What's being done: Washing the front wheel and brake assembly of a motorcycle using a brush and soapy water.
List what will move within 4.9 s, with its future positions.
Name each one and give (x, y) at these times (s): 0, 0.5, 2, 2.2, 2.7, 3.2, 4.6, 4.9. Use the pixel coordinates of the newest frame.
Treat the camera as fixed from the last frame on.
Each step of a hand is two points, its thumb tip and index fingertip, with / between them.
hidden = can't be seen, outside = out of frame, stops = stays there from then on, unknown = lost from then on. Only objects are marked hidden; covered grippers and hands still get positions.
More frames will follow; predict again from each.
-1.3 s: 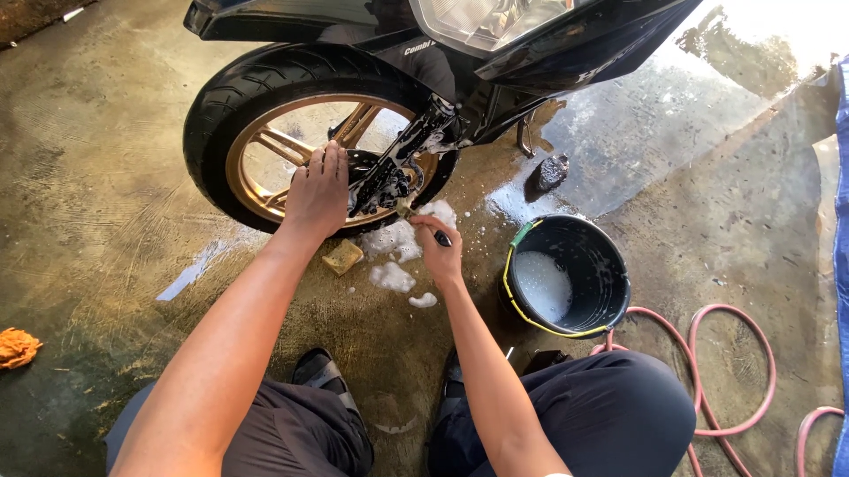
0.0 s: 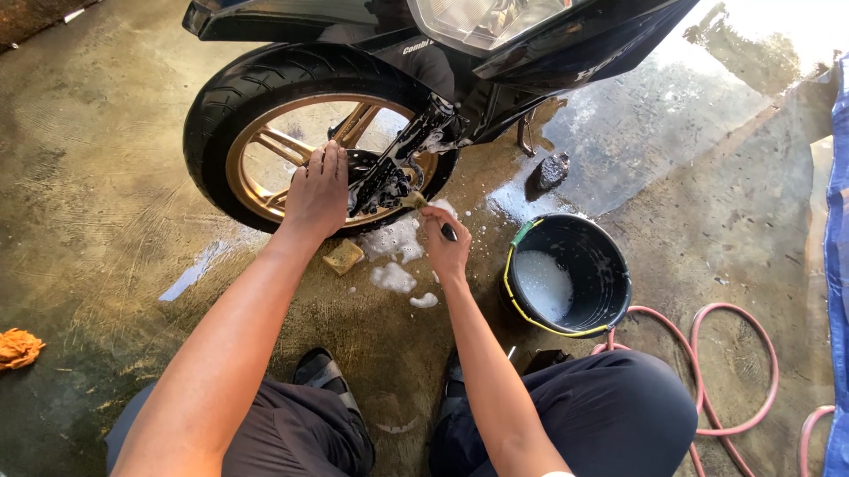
black-handled paintbrush: (431, 216) (439, 205) (433, 173) (434, 172) (435, 170) (435, 171) (431, 195) (434, 191)
left hand: (336, 190)/(341, 150) (339, 190)/(340, 150) (342, 213)/(357, 166) stops
right hand: (430, 221)/(421, 212) (439, 204)/(434, 199) (429, 168)/(441, 160) (427, 170)/(434, 163) (426, 171)/(438, 163) (426, 172)/(437, 163) (428, 192)/(435, 194) (425, 186)/(432, 190)

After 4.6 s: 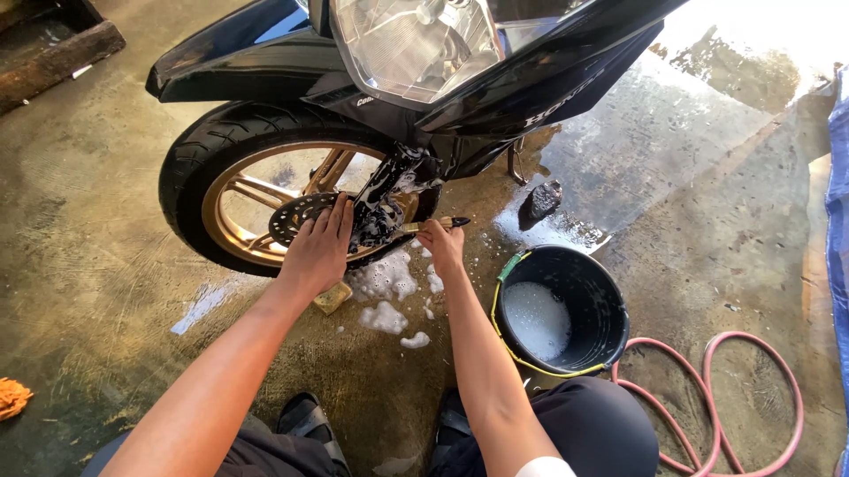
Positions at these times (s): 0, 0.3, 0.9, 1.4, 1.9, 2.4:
black-handled paintbrush: (431, 225) (435, 222) (431, 227) (426, 228) (419, 230) (410, 239)
left hand: (337, 243)/(351, 202) (336, 245)/(350, 203) (327, 231)/(339, 190) (316, 225)/(322, 186) stops
right hand: (428, 222)/(436, 224) (425, 217)/(432, 220) (428, 221)/(434, 226) (425, 225)/(432, 228) (421, 225)/(426, 229) (412, 231)/(417, 235)

